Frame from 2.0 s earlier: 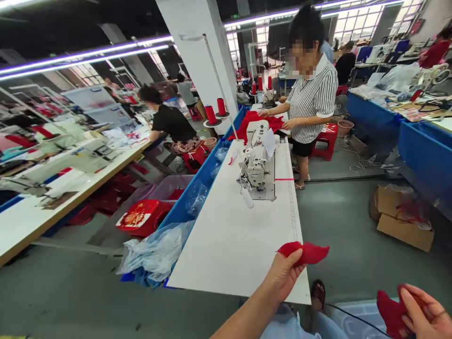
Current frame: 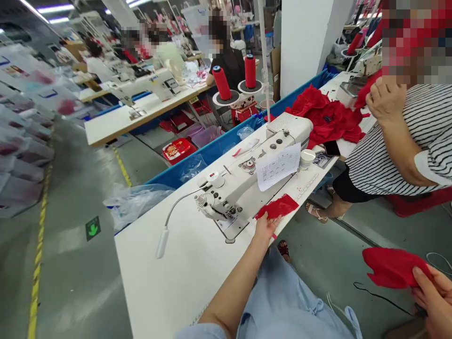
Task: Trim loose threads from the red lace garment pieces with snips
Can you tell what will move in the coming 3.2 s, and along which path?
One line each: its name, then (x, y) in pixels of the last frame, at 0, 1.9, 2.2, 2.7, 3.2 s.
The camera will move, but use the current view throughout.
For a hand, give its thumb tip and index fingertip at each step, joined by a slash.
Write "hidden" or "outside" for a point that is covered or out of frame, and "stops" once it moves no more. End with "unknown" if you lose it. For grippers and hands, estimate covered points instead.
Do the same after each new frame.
red lace fabric piece: (278, 207) (263, 217) (263, 217) (263, 217) hidden
red lace fabric piece: hidden (300, 190) (306, 190) (290, 245) (277, 213)
left hand: (268, 211)/(267, 209) (296, 208)/(297, 204) (300, 191)/(301, 182) (287, 245)/(284, 252) (264, 220)/(262, 227)

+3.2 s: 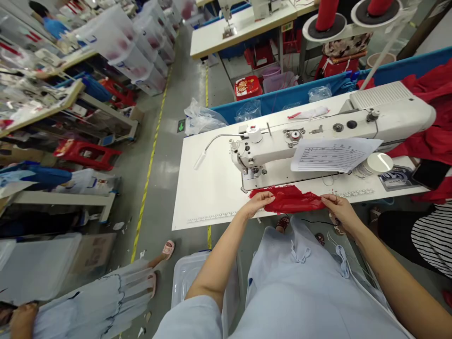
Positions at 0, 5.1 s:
left hand: (277, 198)/(273, 201) (278, 199)/(280, 195)
right hand: (320, 197)/(320, 199) outside/(449, 187)

